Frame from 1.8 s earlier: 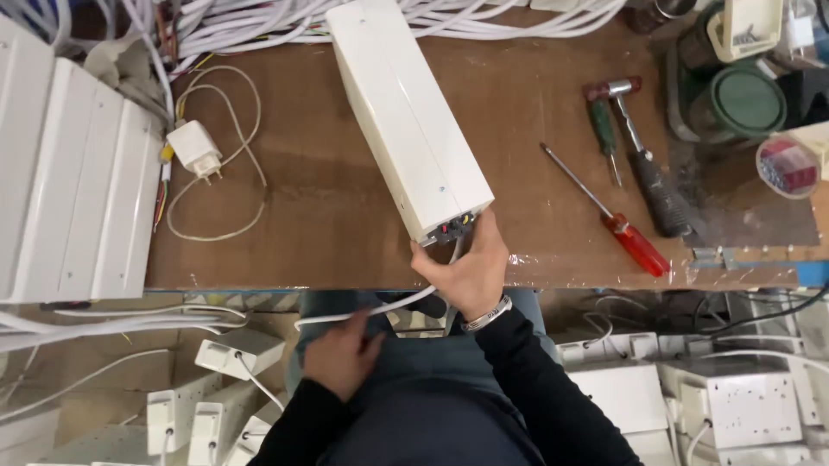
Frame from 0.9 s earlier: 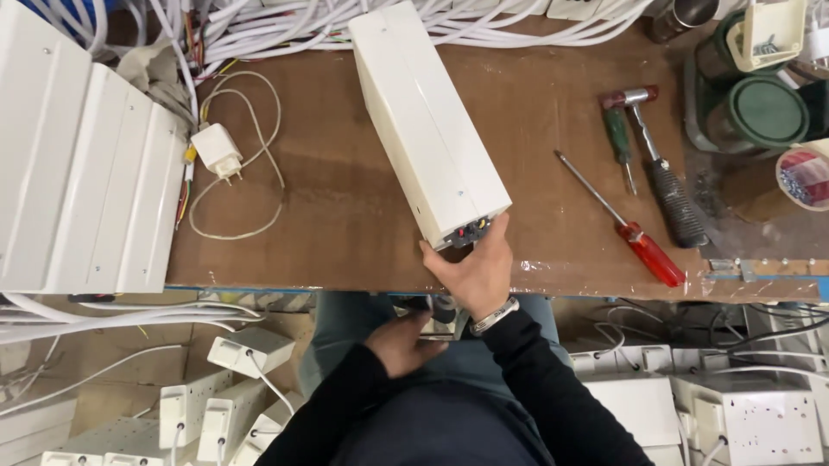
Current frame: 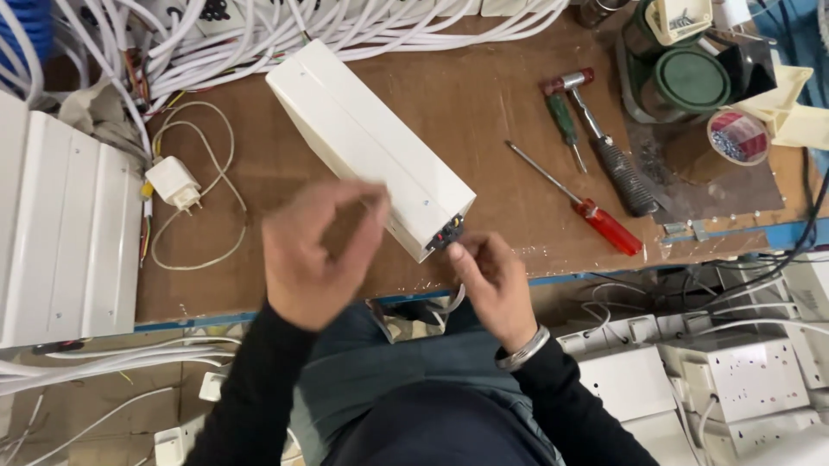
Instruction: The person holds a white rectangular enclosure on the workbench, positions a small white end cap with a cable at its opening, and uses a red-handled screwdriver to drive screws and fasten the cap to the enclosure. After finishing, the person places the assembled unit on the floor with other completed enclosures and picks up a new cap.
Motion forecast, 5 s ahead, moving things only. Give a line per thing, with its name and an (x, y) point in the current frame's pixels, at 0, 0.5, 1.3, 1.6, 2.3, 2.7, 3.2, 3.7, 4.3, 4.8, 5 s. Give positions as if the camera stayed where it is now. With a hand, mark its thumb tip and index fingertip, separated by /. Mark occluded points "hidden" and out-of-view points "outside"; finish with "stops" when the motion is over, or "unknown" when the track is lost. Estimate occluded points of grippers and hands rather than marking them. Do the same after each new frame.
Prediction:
white rectangular enclosure with cable: (369, 149) (396, 162) (400, 160) (394, 167) (379, 145) (372, 156) (363, 154) (361, 156) (364, 149) stops
small white end cap: (777, 93) (777, 93) (777, 93) (777, 93) (777, 93) (777, 93) (794, 112) outside (458, 343) (429, 307) (435, 322)
left hand: (379, 207)/(374, 189) (390, 77)/(363, 57) (381, 86)/(361, 75) (375, 92)/(359, 83) (356, 271)/(347, 251) (417, 270)/(380, 229) (414, 268)/(379, 236) (413, 267)/(380, 235) (456, 350)/(458, 322) (435, 316)/(440, 296) (445, 325)/(452, 308)
right hand: (455, 252)/(463, 247) (462, 234)/(448, 255) (448, 245)/(468, 250) (441, 257)/(469, 247) (443, 255)/(462, 236) (446, 271)/(464, 251) outside outside (462, 329)/(446, 352) (472, 307)/(471, 301) (567, 232)/(583, 214)

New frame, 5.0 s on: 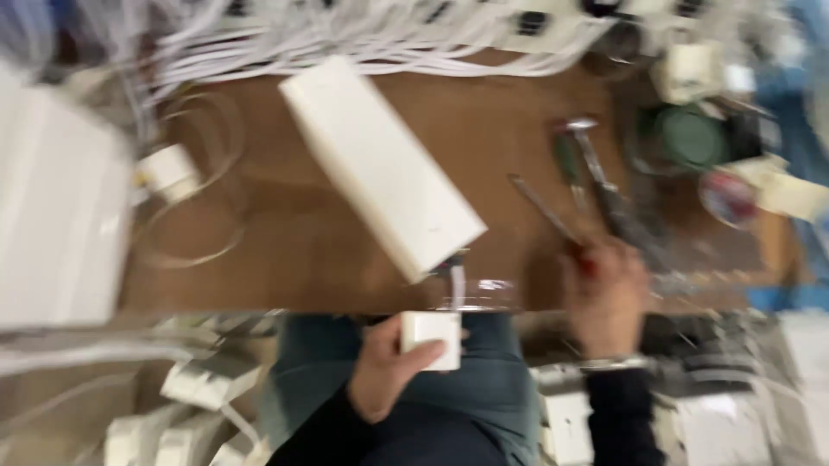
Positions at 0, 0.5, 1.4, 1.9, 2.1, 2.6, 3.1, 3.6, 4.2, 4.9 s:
small white end cap: (430, 340) (435, 340) (445, 340) (444, 336) (444, 336) (440, 337) (441, 336) (446, 336) (450, 340) (451, 333)
red-handled screwdriver: (576, 246) (533, 248) (532, 240) stops
left hand: (441, 345)/(449, 328) (452, 352)/(450, 318) (463, 346)/(467, 329) (461, 343)/(464, 326) (462, 344)/(465, 326) (458, 345)/(460, 328) (459, 346)/(463, 329) (464, 345)/(466, 329) (469, 351)/(469, 332) (465, 332)/(471, 307)
right hand: (568, 264)/(585, 248) (536, 275)/(546, 246) (613, 240)/(624, 226) (714, 208)/(708, 188) (711, 205)/(708, 189) (733, 198)/(740, 185) (704, 188)/(707, 179) (579, 249)/(570, 229) (589, 249)/(589, 234) (588, 245)/(590, 240)

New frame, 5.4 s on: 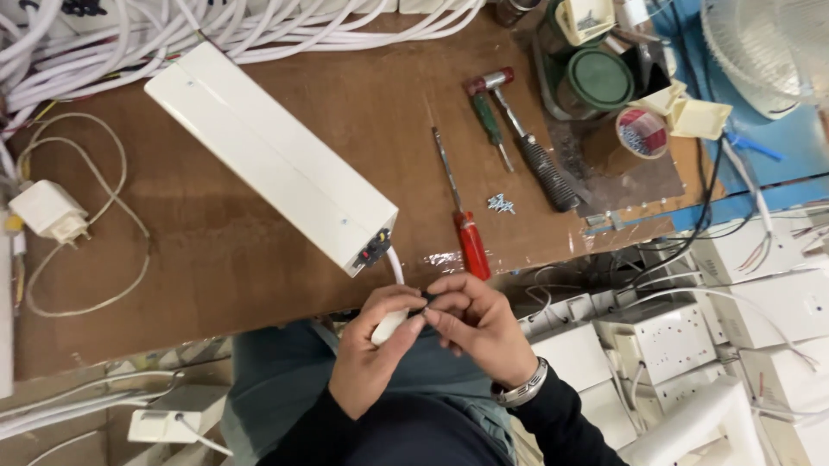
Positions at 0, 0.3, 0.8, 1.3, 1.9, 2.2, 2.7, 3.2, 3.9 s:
white rectangular enclosure with cable: (271, 158) (271, 158) (271, 158) (271, 158) (271, 158) (271, 158) (271, 158) (271, 158) (293, 141)
small white end cap: (390, 326) (379, 337) (354, 336) (287, 341) (234, 356) (280, 381) (299, 363) (299, 350) (266, 225)
red-handled screwdriver: (461, 212) (461, 212) (461, 212) (477, 199) (401, 311) (367, 362) (391, 335) (377, 345) (403, 207)
left hand: (414, 321)/(418, 316) (409, 329)/(414, 318) (386, 335)/(390, 330) (296, 317)/(308, 308) (247, 339)/(262, 326) (305, 382)/(329, 361) (317, 342)/(338, 332) (328, 357)/(337, 341) (263, 195)/(268, 192)
right hand: (434, 316)/(432, 292) (427, 323)/(421, 291) (418, 305)/(422, 280) (464, 247)/(468, 213) (364, 370)/(365, 341) (324, 392)/(310, 361) (328, 338)/(334, 328) (349, 353)/(335, 332) (341, 247)/(376, 196)

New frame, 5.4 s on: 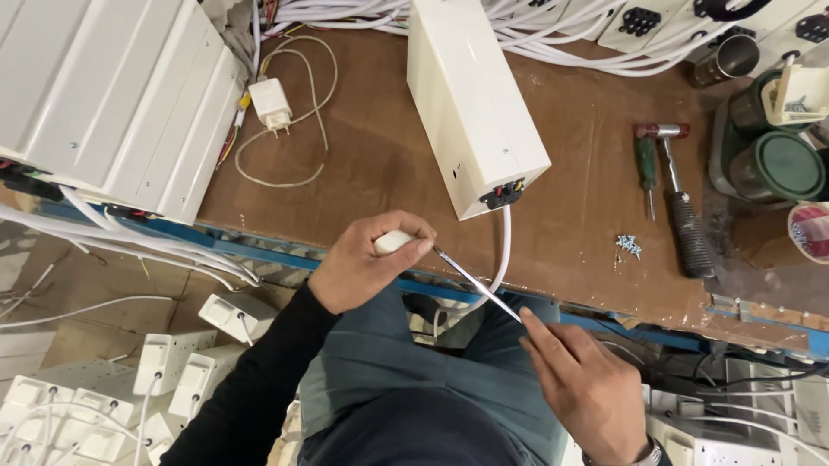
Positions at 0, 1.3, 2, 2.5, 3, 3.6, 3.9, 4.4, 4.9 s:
small white end cap: (395, 242) (400, 235) (435, 245) (525, 219) (517, 203) stops
red-handled screwdriver: (521, 320) (497, 338) (511, 342) (590, 337) (590, 318) (589, 317) (580, 320) (583, 320) (592, 319)
left hand: (424, 248)/(429, 243) (381, 219)/(405, 212) (436, 246)/(439, 232) (516, 227)/(520, 215) (516, 214)/(516, 209) (522, 213)/(518, 207) (534, 205)/(530, 196) (534, 208)/(530, 199) (536, 240)/(537, 233)
right hand: (526, 346)/(525, 309) (504, 374)/(509, 329) (516, 368)/(530, 346) (587, 370)/(603, 344) (590, 341)/(609, 320) (591, 341)/(602, 326) (590, 341)/(583, 330) (583, 339)/(595, 330) (607, 338)/(600, 323)

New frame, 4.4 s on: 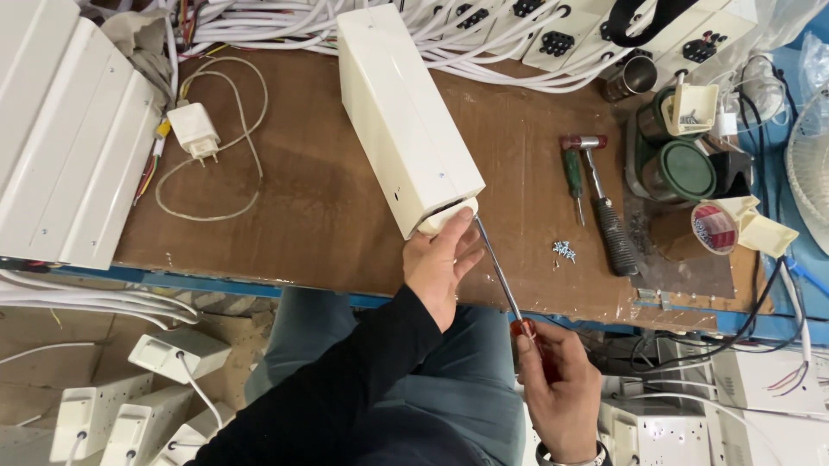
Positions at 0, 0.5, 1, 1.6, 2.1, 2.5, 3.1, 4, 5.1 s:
red-handled screwdriver: (521, 321) (528, 319) (526, 320) (519, 327) (521, 327) (522, 325) (516, 327) (523, 325) (574, 369)
left hand: (465, 218)/(462, 209) (470, 248)/(472, 241) (496, 259)/(512, 265) (496, 256)/(511, 265) (495, 257)/(508, 265) (494, 256)/(508, 265) (492, 254)/(504, 264) (495, 252)/(509, 261) (485, 270)/(494, 262)
right hand: (522, 340)/(532, 329) (542, 336)/(536, 322) (530, 362)/(550, 331) (526, 368)/(535, 350) (550, 360)/(510, 363) (550, 357)/(516, 372) (535, 362)/(507, 373) (544, 363)/(514, 367) (582, 401)/(553, 412)

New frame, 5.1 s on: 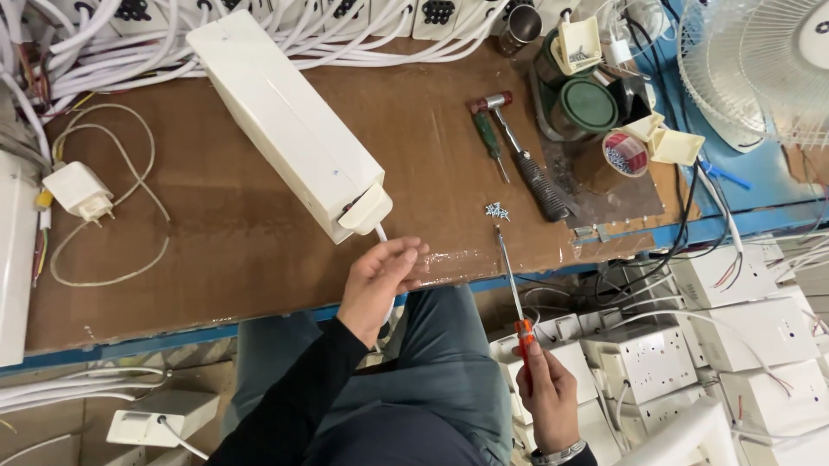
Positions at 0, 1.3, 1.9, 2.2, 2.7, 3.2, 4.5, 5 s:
red-handled screwdriver: (522, 320) (459, 335) (441, 333) (433, 327) (434, 309) (431, 310) (414, 319) (409, 323)
left hand: (407, 253)/(417, 243) (389, 237)/(406, 237) (328, 225)/(352, 219) (339, 226)/(359, 222) (332, 219)/(346, 220) (334, 218)/(340, 212) (357, 255)/(380, 257) (356, 251)/(381, 257)
right hand: (536, 347)/(515, 365) (484, 359)/(478, 353) (464, 361)/(452, 363) (453, 358)/(445, 356) (452, 339)/(460, 322) (446, 337)/(450, 323) (449, 344)/(433, 367) (441, 354)/(429, 366)

